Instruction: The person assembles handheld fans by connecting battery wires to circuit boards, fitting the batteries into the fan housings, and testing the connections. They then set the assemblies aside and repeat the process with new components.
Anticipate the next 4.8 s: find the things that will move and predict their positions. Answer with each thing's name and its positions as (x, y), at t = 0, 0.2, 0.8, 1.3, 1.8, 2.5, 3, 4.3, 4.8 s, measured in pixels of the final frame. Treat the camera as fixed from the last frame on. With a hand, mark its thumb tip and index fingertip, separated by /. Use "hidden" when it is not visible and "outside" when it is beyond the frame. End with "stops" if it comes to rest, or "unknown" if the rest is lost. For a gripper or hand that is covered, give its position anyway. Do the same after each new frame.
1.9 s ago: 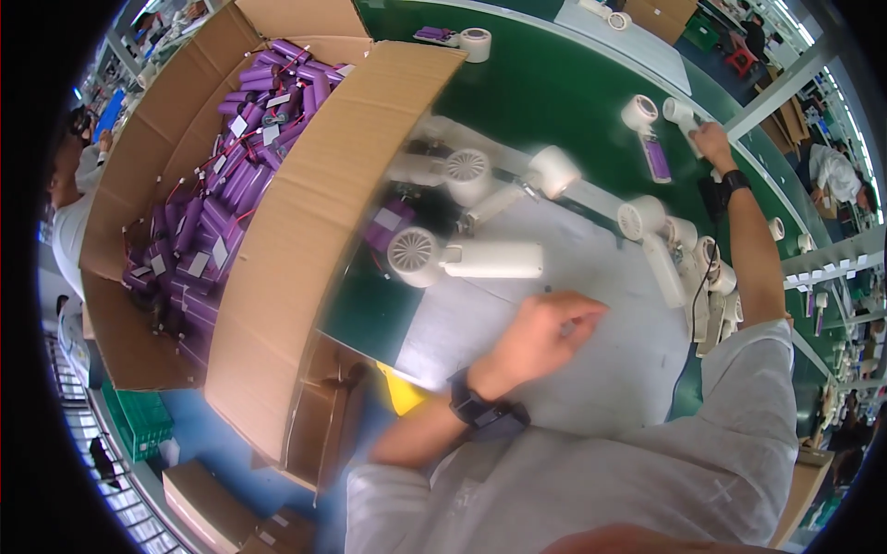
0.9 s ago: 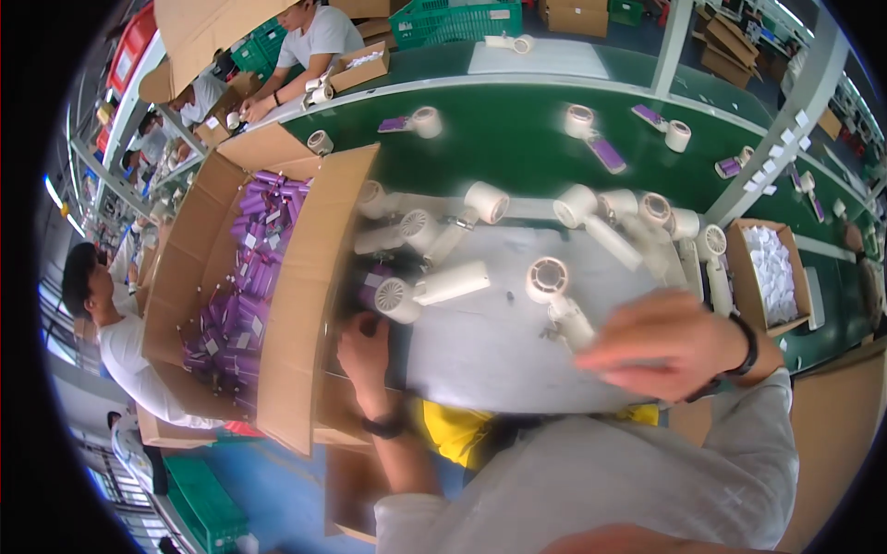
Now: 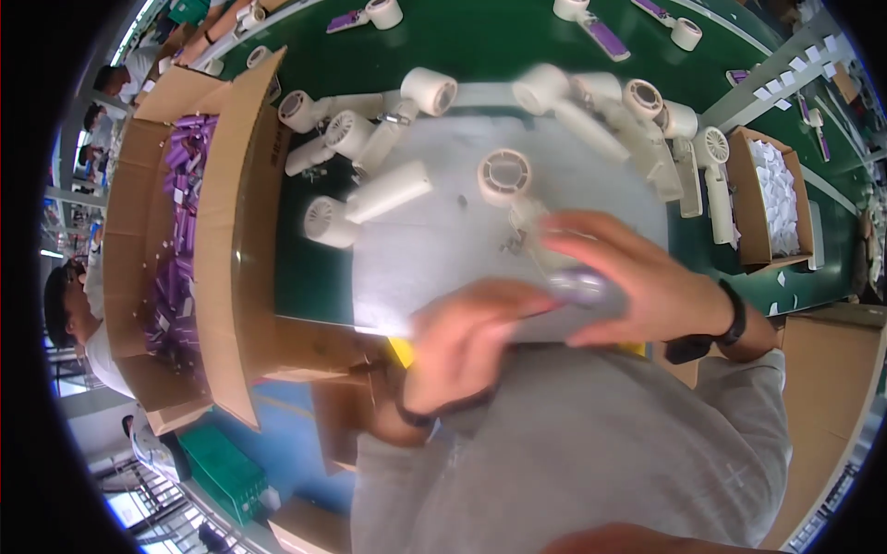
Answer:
purple battery pack: (582, 288) (628, 264) (562, 250) (558, 257) (562, 257) (577, 249) (581, 242) (566, 243) (557, 238)
left hand: (496, 318)/(503, 307) (546, 273)/(536, 245) (530, 276)/(524, 244) (520, 274)/(523, 254) (524, 274)/(530, 259) (527, 274)/(526, 250) (527, 278)/(526, 238) (521, 269)/(527, 231) (523, 268)/(525, 242)
right hand: (578, 303)/(571, 262) (605, 292)/(607, 271) (548, 257)/(546, 243) (547, 261)/(546, 248) (547, 264)/(540, 242) (549, 268)/(547, 254) (560, 263)/(547, 254) (551, 261)/(539, 234) (541, 257)/(529, 219)

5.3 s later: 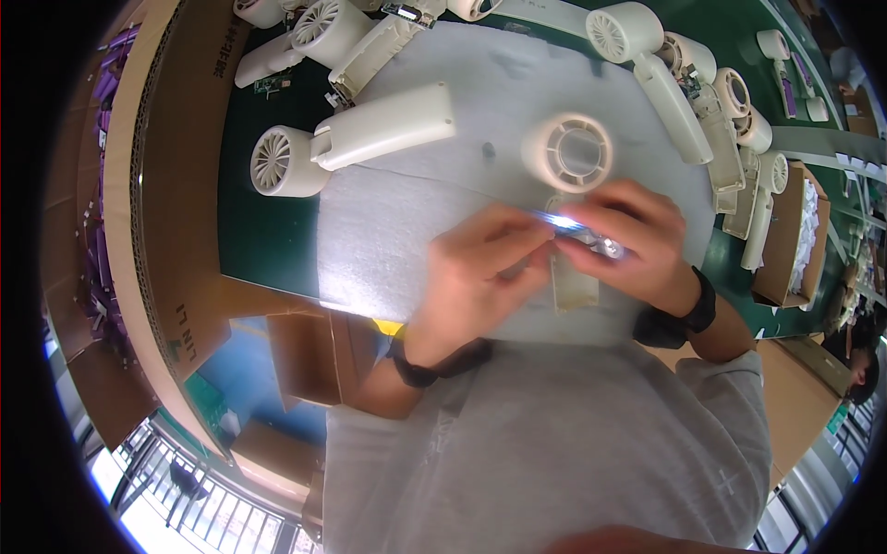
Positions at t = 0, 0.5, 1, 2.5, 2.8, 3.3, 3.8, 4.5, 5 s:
white handheld fan housing: (572, 191) (568, 188) (570, 192) (568, 204) (571, 208) (568, 208) (569, 202) (558, 206) (555, 201)
purple battery pack: (604, 245) (616, 240) (617, 247) (624, 242) (628, 242) (614, 237) (614, 235) (605, 236) (615, 233)
left hand: (536, 252)/(545, 226) (542, 236)/(554, 197) (543, 246)/(560, 196) (546, 240)/(575, 217) (544, 251)/(579, 222) (544, 254)/(573, 220) (541, 248)/(570, 216) (537, 246)/(559, 216) (532, 243)/(557, 213)
right hand: (564, 242)/(566, 207) (568, 226)/(577, 204) (575, 234)/(582, 217) (593, 252)/(599, 208) (631, 252)/(623, 212) (636, 257)/(643, 246) (636, 257)/(642, 242) (627, 253)/(636, 247) (807, 224)/(807, 209)

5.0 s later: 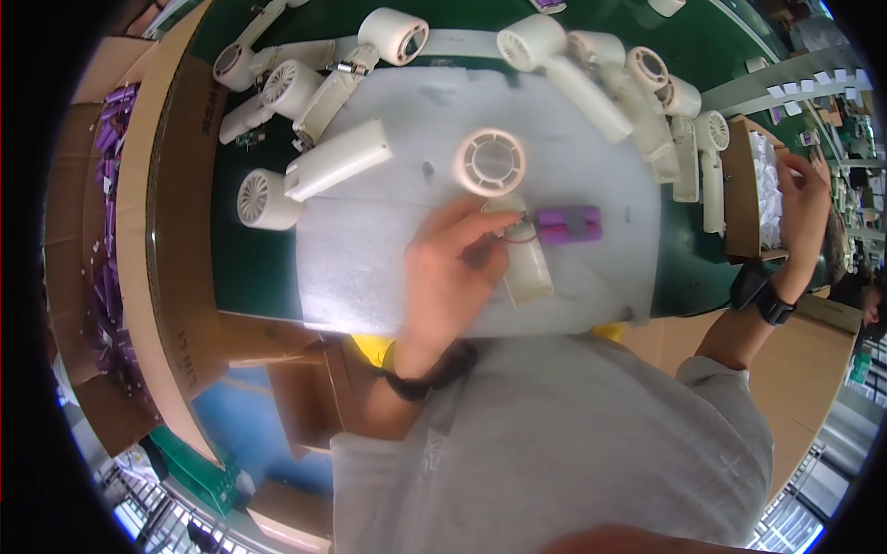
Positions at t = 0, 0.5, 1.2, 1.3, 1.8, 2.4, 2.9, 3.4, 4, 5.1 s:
white handheld fan housing: (507, 206) (507, 209) (507, 208) (506, 208) (509, 207) (509, 206) (515, 207) (512, 207) (509, 213) outside
purple battery pack: (568, 224) (573, 231) (580, 271) (578, 275) (536, 281) (536, 275) (537, 275) (531, 273) (526, 273) (597, 8)
left hand: (494, 249)/(510, 217) (493, 247)/(508, 211) (503, 254)/(516, 217) (506, 254)/(519, 217) (503, 253)/(523, 216) (504, 252)/(526, 217) (520, 270)/(528, 218) (520, 284)/(525, 216) (517, 273)/(520, 216) (519, 280)/(527, 258)
right hand: (769, 173)/(766, 160) (567, 254)/(539, 195) (612, 325)/(545, 225) (602, 324)/(547, 225) (554, 310)/(525, 248) (561, 309)/(545, 265) (559, 309)/(563, 276) (543, 304)/(548, 273) (541, 282)/(526, 252) (586, 5)/outside

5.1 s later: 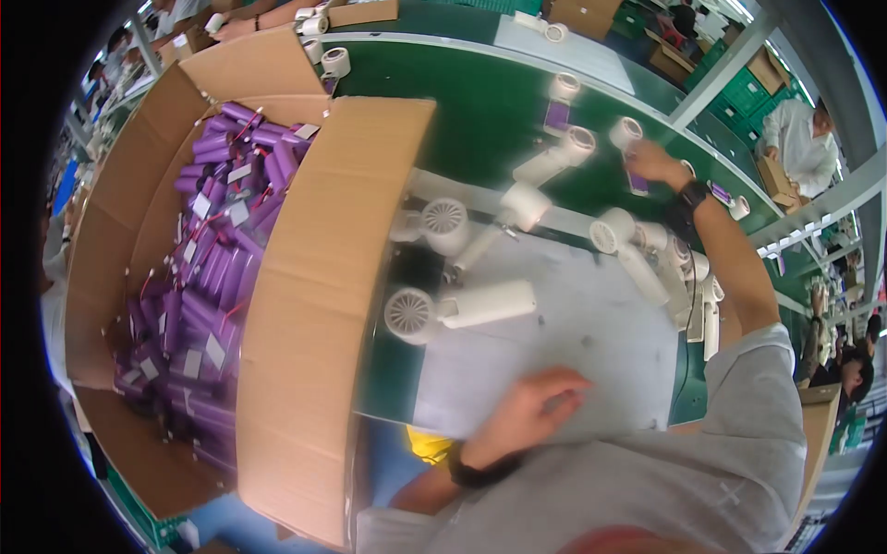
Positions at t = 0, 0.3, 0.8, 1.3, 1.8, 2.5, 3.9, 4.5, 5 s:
purple battery pack: (636, 177) (672, 195) (782, 266) stops
white handheld fan housing: (557, 155) (574, 145) (589, 344) (551, 323) (551, 315) (538, 309) (539, 315) (550, 312) (551, 312)
left hand: (577, 399)/(586, 383) (580, 400)/(587, 391) (507, 325)/(536, 323) (441, 328)/(462, 313) (461, 324)/(485, 318) (464, 333)/(483, 337) (236, 175)/(199, 139) (236, 175)/(220, 139) (231, 178)/(217, 148)
right hand: (623, 170)/(627, 150) (581, 141)/(587, 131) (556, 284)/(561, 254) (505, 268)/(526, 231) (508, 267)/(525, 226) (502, 276)/(516, 230) (510, 287)/(519, 241) (524, 286)/(531, 241) (526, 287)/(533, 242)

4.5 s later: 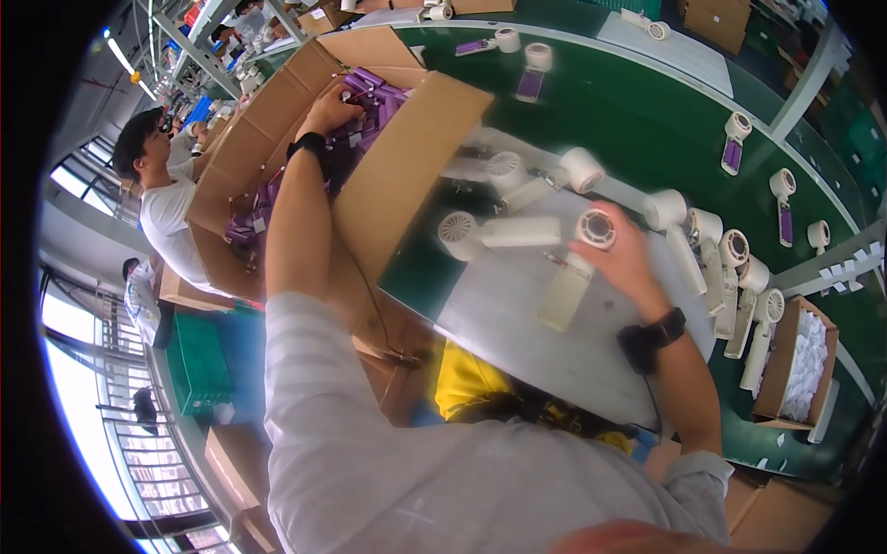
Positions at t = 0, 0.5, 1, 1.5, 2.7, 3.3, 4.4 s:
white handheld fan housing: (579, 263) (582, 263) (581, 263) (580, 262) (559, 250) (572, 261) (577, 258)
bunch of purple battery packs: hidden (347, 98) (340, 96) (304, 88) (495, 283) (518, 270) (525, 268)
left hand: (363, 115)/(353, 87) (358, 117)/(350, 93) (351, 115)/(346, 91) (325, 94)/(316, 77) (506, 279)/(515, 258) (525, 261)/(532, 240) (508, 234)/(516, 225)
right hand: (575, 245)/(592, 207) (576, 245)/(593, 208) (574, 244)/(593, 207) (574, 244)/(592, 207) (550, 231)/(568, 194) (576, 241)/(593, 199) outside

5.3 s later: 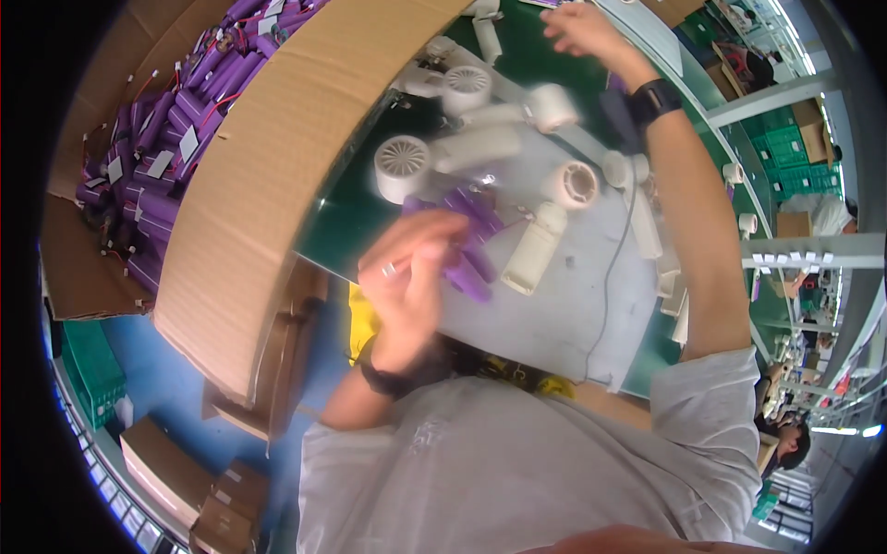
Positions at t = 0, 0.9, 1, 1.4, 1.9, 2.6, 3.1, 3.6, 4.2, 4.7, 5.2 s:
white handheld fan housing: (550, 222) (550, 222) (550, 222) (550, 222) (541, 215) (562, 286) (563, 264) (568, 273) (568, 291) (565, 281) (566, 283)
purple battery pack: hidden (378, 230) (425, 245) (593, 321) (601, 321) (560, 308) (575, 282) (579, 287) (577, 328) (552, 329) (550, 330)
white handheld fan housing: (485, 28) (641, 231) (624, 257) (634, 258) stops
left hand: (449, 243)/(460, 227) (288, 203)/(322, 167) (345, 204)/(378, 177) (567, 306)/(579, 288) (512, 221)/(521, 203) (505, 281)/(536, 255) (504, 281)/(538, 252) (509, 275)/(535, 262) (500, 313)/(534, 302) (516, 315)/(527, 291) (521, 315)/(539, 292)
right hand: (538, 11)/(541, 27) (659, 278)/(658, 280) (643, 299)/(643, 296) (592, 315)/(619, 280) (568, 325)/(587, 321) (540, 305)/(556, 295) (556, 278)/(565, 271) (562, 285)/(571, 278) (556, 310)/(566, 306) (537, 315)/(543, 308) (539, 319)/(545, 305)

